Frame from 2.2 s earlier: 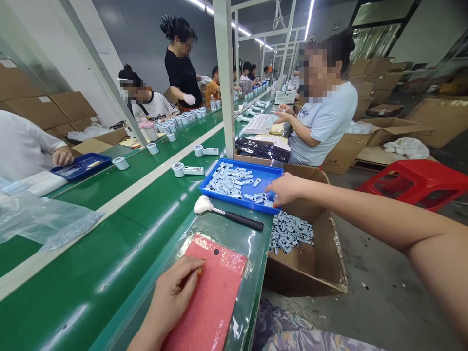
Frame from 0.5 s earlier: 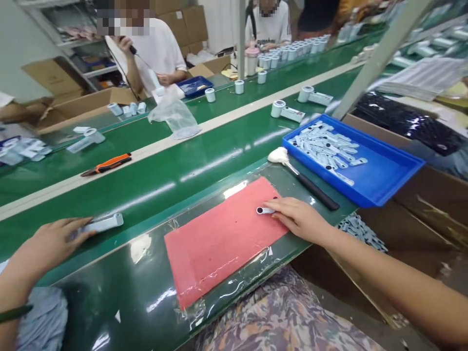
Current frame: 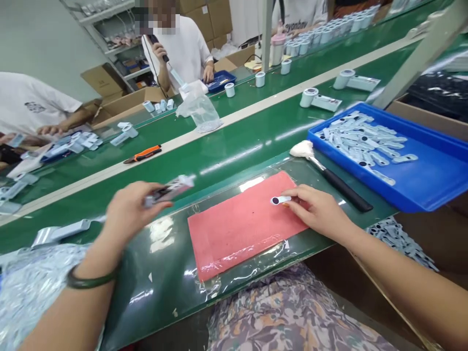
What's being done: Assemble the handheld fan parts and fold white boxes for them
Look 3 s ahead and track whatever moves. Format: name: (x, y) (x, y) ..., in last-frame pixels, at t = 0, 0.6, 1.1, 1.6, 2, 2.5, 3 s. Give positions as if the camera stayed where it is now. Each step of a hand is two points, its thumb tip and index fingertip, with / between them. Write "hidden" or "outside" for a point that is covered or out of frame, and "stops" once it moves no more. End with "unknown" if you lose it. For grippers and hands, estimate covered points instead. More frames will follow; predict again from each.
light blue handheld fan body: (167, 192) (228, 219) (244, 233) (246, 234) (243, 220) (204, 148) (207, 148)
light blue cover plate with black button: (281, 200) (241, 214) (247, 227) (247, 229) (248, 219) (208, 150) (212, 151)
light blue cover plate with black button: hidden hidden hidden hidden hidden (344, 152) (269, 199)
left hand: (177, 202)/(167, 193) (241, 220)/(239, 213) (244, 238)/(244, 230) (241, 235)/(244, 226) (226, 218)/(233, 214) (185, 157)/(195, 149) unknown
right hand: (286, 201)/(278, 200) (247, 216)/(247, 217) (250, 235)/(238, 219) (250, 233)/(237, 221) (262, 222)/(252, 200) (345, 150)/(346, 152) (278, 203)/(265, 201)

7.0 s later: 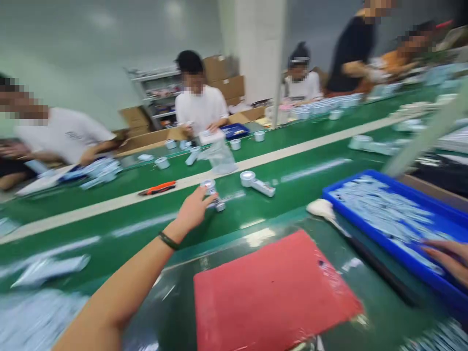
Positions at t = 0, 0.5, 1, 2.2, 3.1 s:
light blue handheld fan body: (213, 195) (266, 176) stops
light blue handheld fan body: (51, 270) hidden hidden (285, 291) (287, 319)
light blue cover plate with black button: (216, 200) (271, 180) stops
light blue cover plate with black button: hidden hidden (327, 256) (323, 262) (283, 302)

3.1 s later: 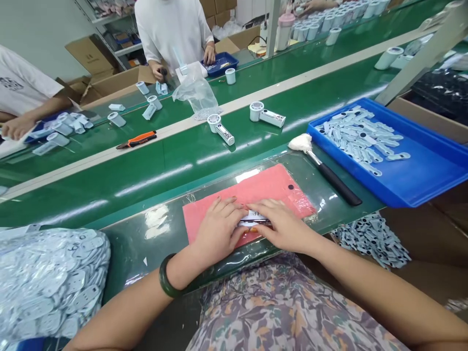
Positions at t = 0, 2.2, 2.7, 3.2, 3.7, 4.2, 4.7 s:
light blue handheld fan body: (249, 222) (208, 132) stops
light blue handheld fan body: hidden hidden hidden (233, 201) (246, 204) (233, 208) (245, 217)
light blue cover plate with black button: (252, 216) (214, 137) stops
light blue cover plate with black button: hidden (267, 181) (256, 188) (272, 192) (274, 182) (242, 205) (248, 213)
right hand: (253, 225)/(244, 208) (262, 176)/(257, 172) (255, 192)/(250, 186) (279, 191)/(270, 189) (277, 188)/(276, 187) (249, 204)/(252, 206) (250, 220)/(241, 211)

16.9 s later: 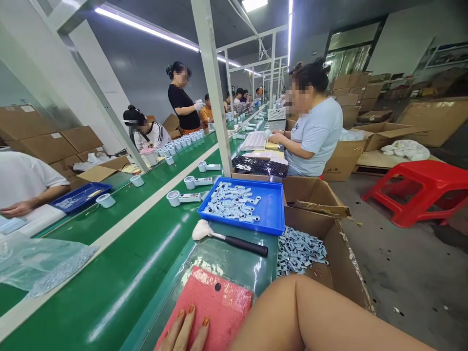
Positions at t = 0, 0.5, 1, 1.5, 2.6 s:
light blue cover plate with black button: hidden hidden hidden (238, 202) (211, 267)

